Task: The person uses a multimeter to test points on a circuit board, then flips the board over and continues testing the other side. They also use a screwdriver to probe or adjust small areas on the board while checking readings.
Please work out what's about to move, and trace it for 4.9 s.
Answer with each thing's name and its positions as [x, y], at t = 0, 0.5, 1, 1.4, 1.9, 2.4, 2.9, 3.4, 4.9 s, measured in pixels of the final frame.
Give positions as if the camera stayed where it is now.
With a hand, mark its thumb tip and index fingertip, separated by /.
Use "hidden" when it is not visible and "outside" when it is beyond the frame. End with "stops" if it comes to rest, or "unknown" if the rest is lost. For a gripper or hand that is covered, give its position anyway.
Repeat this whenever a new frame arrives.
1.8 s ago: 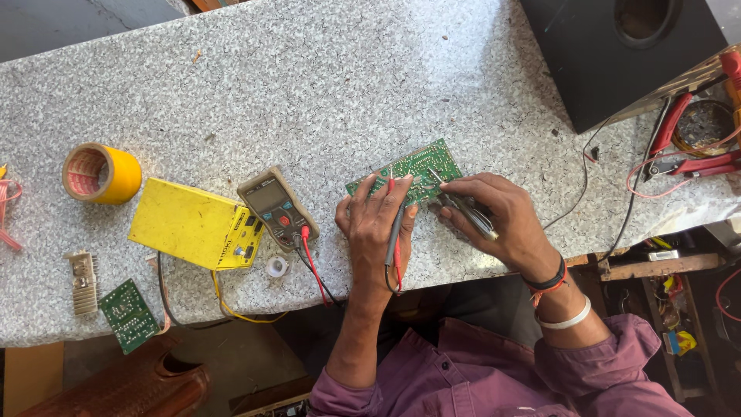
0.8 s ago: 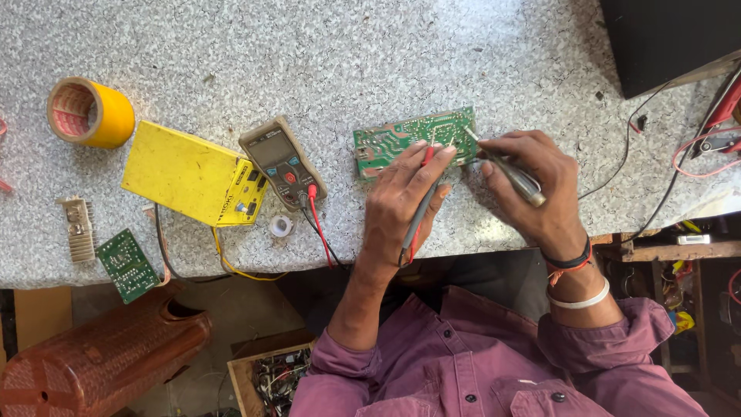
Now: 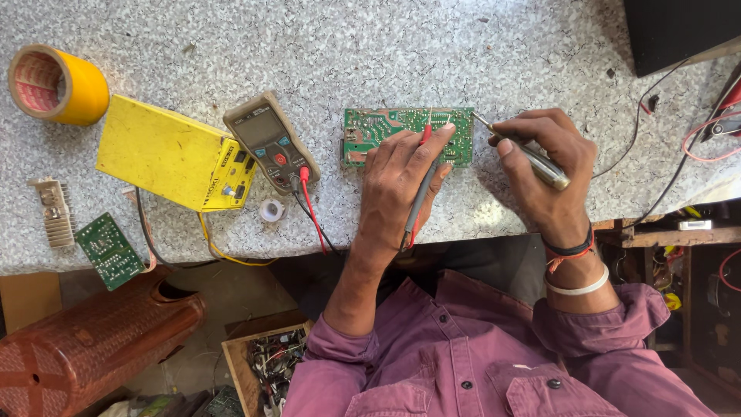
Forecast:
long green circuit board: [409, 137] [402, 120] [402, 111] [403, 111] [402, 111] [409, 113] [410, 116] [413, 111] [406, 111]
red and black multimeter probes: [419, 191] [418, 182] [420, 179] [422, 177] [419, 176] [418, 182] [406, 187] [409, 182] [404, 178]
clear-handled screwdriver: [529, 156] [532, 163] [528, 164] [525, 169] [521, 166] [501, 154] [468, 172] [461, 173] hidden
left hand: [451, 169]/[448, 127] [449, 161]/[445, 122] [446, 161]/[446, 124] [443, 161]/[444, 125] [441, 158]/[441, 125] [440, 164]/[444, 132] [430, 168]/[431, 137] [432, 163]/[434, 135] [432, 164]/[420, 142]
right hand: [502, 142]/[499, 128] [504, 153]/[496, 143] [502, 152]/[494, 142] [502, 156]/[495, 146] [499, 156]/[492, 144] [475, 153]/[480, 123] [448, 171]/[453, 147] [442, 184]/[442, 145] [514, 145]/[528, 133]

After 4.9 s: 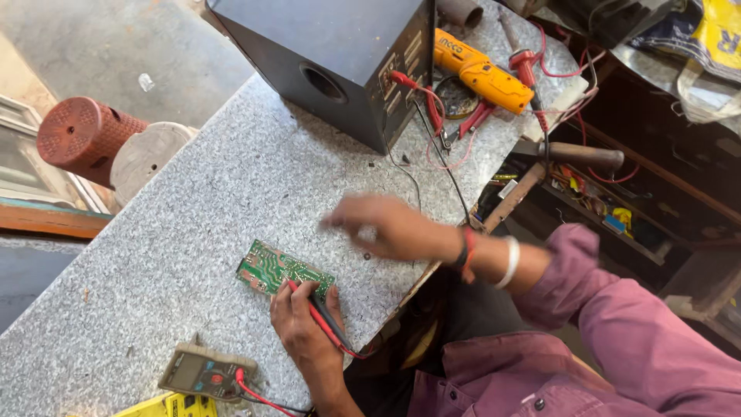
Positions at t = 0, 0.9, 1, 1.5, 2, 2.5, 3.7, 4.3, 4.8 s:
red and black multimeter probes: [321, 315] [310, 319] [309, 319] [316, 319] [334, 301] [325, 305] [326, 305] [329, 304] [334, 298]
clear-handled screwdriver: hidden [340, 279] [339, 279] [352, 265] [365, 250] [367, 258] [355, 251] [360, 240] [360, 240]
left hand: [333, 289]/[311, 284] [321, 295]/[306, 285] [321, 295]/[307, 285] [339, 296]/[315, 284] [348, 286]/[315, 274] stops
right hand: [354, 243]/[346, 236] [335, 292]/[326, 278] [338, 292]/[326, 278] [338, 272]/[325, 252] [354, 259]/[342, 256] [359, 273]/[353, 264] [345, 270]/[329, 269] [360, 261]/[341, 265] [353, 265]/[341, 267]

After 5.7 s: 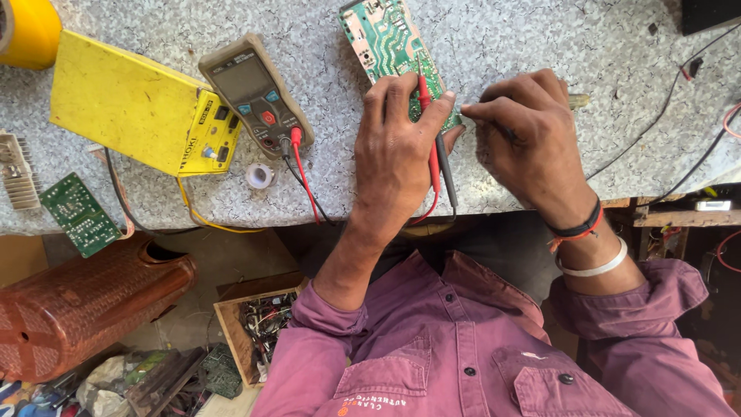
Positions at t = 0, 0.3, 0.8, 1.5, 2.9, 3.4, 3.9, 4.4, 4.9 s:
red and black multimeter probes: [435, 138] [436, 138] [436, 139] [435, 137] [429, 140] [425, 143] [421, 143] [419, 142] [411, 145]
clear-handled screwdriver: [524, 108] [525, 110] [526, 114] [522, 107] [522, 114] [518, 114] [510, 107] [505, 110] [523, 103]
left hand: [458, 131]/[451, 91] [459, 131]/[451, 92] [460, 131]/[451, 92] [458, 132]/[451, 93] [452, 132]/[449, 95] [448, 132]/[445, 95] [447, 129]/[443, 94] [441, 125]/[437, 93] [450, 129]/[437, 81]
right hand: [482, 121]/[470, 114] [483, 124]/[472, 117] [483, 131]/[471, 118] [482, 123]/[466, 112] [478, 128]/[467, 115] [478, 134]/[465, 116] [471, 125]/[458, 113] [465, 130]/[454, 116] [478, 114]/[471, 100]

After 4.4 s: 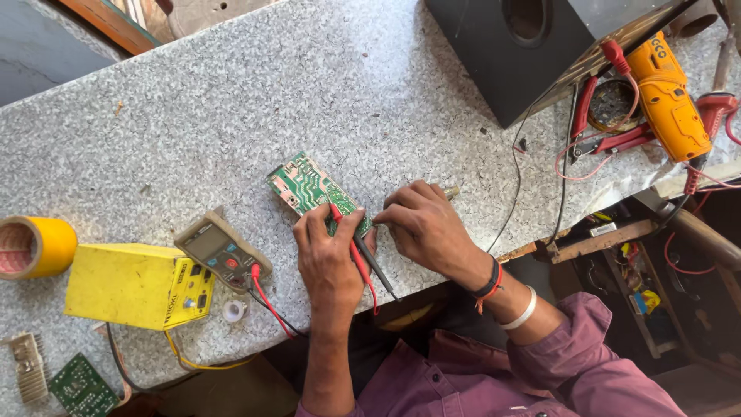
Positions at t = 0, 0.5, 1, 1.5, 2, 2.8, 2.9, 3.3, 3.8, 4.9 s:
long green circuit board: [321, 200] [333, 200] [335, 199] [340, 203] [339, 204] [337, 215] [338, 212] [342, 210] [344, 211] [350, 210]
red and black multimeter probes: [359, 248] [350, 253] [364, 256] [367, 257] [335, 246] [341, 242] [342, 240] [347, 241] [349, 241] [356, 240]
clear-handled screwdriver: [416, 206] [424, 199] [429, 195] [431, 193] [428, 187] [409, 222] [409, 220] [429, 199] stops
left hand: [373, 231]/[361, 210] [377, 233]/[353, 204] [389, 241]/[374, 211] [389, 240]/[375, 211] [358, 221]/[331, 199] [361, 219]/[338, 190] [360, 216]/[338, 189] [365, 221]/[343, 191] [367, 222]/[346, 191] [371, 222]/[354, 190]
right hand: [393, 229]/[379, 221] [397, 215]/[386, 208] [398, 209]/[389, 201] [404, 205]/[395, 198] [407, 203]/[399, 200] [399, 252]/[380, 250] [395, 250]/[381, 248] [403, 210]/[393, 205] [401, 215]/[391, 210] [404, 223]/[388, 220]

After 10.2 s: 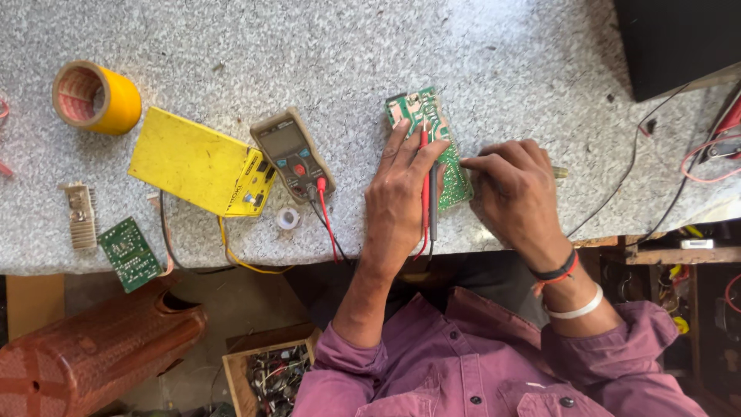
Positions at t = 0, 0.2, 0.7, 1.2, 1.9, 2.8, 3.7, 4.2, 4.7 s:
red and black multimeter probes: [430, 185] [426, 186] [420, 184] [404, 182] [407, 185] [412, 186] [416, 184] stops
left hand: [443, 166]/[445, 137] [441, 166]/[442, 138] [437, 164]/[432, 133] [430, 166]/[410, 133] [434, 171]/[418, 138] [444, 178]/[425, 137] [446, 177]/[427, 134] stops

